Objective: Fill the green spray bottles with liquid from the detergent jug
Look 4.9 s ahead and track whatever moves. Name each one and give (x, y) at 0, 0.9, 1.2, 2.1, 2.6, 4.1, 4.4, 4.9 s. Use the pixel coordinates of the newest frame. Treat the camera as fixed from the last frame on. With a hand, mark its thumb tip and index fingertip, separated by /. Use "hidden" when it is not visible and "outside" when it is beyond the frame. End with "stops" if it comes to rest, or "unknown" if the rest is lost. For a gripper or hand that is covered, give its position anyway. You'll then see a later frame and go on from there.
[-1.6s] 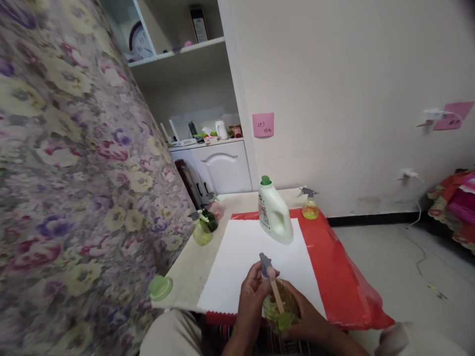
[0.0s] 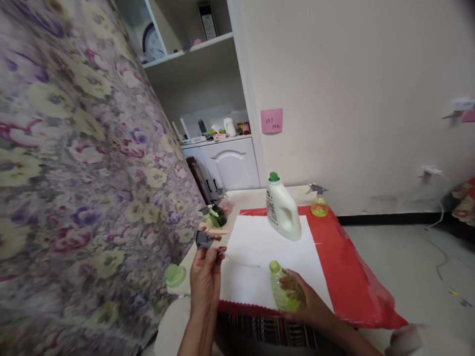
translucent green spray bottle: (286, 290) (286, 279) (286, 276) (259, 255) stops
grey spray head with peach trigger: (206, 238) (240, 230) stops
left hand: (216, 248)/(212, 243) (238, 228)/(238, 227) (236, 231)/(235, 231) (258, 267)/(255, 242) (259, 267)/(256, 241) (259, 266)/(253, 241) (257, 270)/(253, 243) (262, 266)/(258, 244)

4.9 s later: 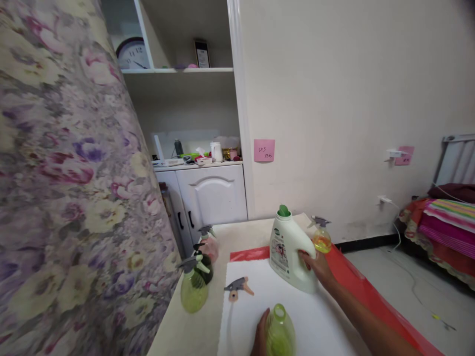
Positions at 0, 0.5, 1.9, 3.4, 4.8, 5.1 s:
pale green detergent jug: (292, 252) (292, 252) (372, 321) (389, 340) (385, 339) (384, 337)
right hand: (300, 252)/(305, 258) (299, 253)/(306, 260) (363, 302)/(360, 289) (387, 336)/(341, 293) (379, 326)/(345, 300) (380, 326)/(346, 301)

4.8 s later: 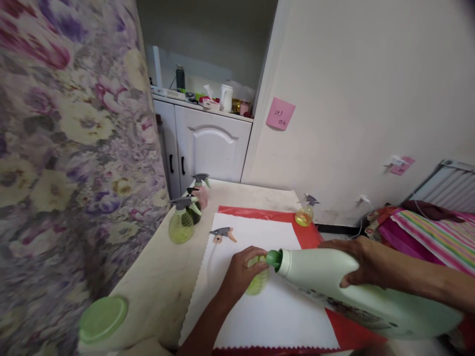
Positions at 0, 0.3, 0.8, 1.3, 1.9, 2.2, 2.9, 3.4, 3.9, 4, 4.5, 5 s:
pale green detergent jug: (355, 290) (355, 288) (354, 286) (353, 284) (351, 282) stops

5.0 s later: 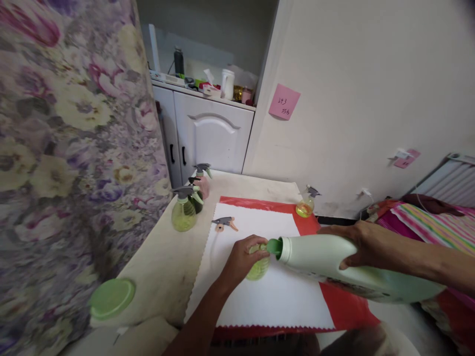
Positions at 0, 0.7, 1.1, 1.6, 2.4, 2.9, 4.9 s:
pale green detergent jug: (350, 266) (350, 266) (349, 266) (349, 266) (349, 266) (349, 266) (331, 243)
right hand: (346, 263)/(320, 237) (347, 263)/(320, 238) (347, 262)/(320, 238) (347, 263)/(320, 238) (346, 262)/(321, 239) (345, 262)/(321, 238) (328, 231)/(321, 209)

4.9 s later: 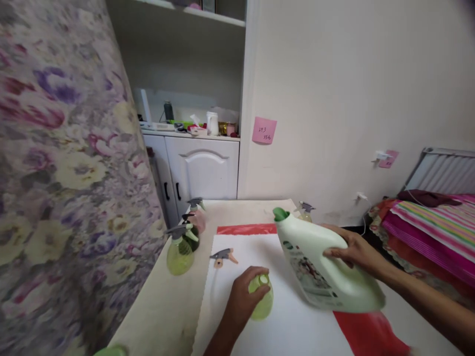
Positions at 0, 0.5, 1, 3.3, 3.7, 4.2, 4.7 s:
translucent green spray bottle: (261, 299) (259, 287) (260, 290) (276, 307) (282, 316) (284, 317) (286, 317)
grey spray head with peach trigger: (223, 255) (223, 255) (223, 255) (231, 245) (256, 227) (289, 253) (294, 280)
pale green detergent jug: (327, 265) (267, 227) (263, 229) (269, 230) stops
left hand: (265, 288)/(270, 275) (266, 294)/(265, 277) (264, 300)/(264, 277) (229, 249)/(229, 256) (265, 243)/(252, 238) (291, 262)/(279, 247) (301, 292)/(286, 278)
right hand: (324, 251)/(316, 228) (273, 225)/(277, 212) (273, 232)/(275, 219) (284, 334)/(274, 288) (289, 344)/(280, 293) stops

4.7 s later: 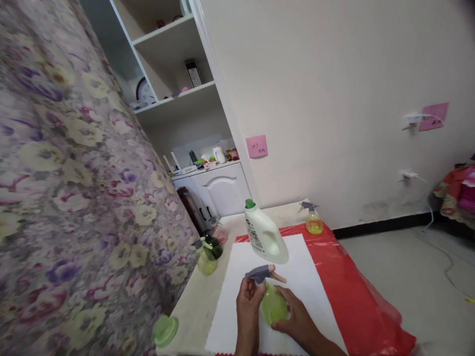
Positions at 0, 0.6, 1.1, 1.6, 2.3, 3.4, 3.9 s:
translucent green spray bottle: (274, 307) (275, 310) (276, 310) (276, 308) hidden (281, 328) (285, 328)
grey spray head with peach trigger: (261, 274) (254, 271) (255, 269) (251, 269) (255, 271) stops
left hand: (265, 283)/(260, 273) (259, 283)/(255, 275) (262, 280)/(257, 266) (259, 279)/(252, 264) (263, 282)/(257, 265) (261, 285)/(263, 274) (259, 285)/(263, 276)

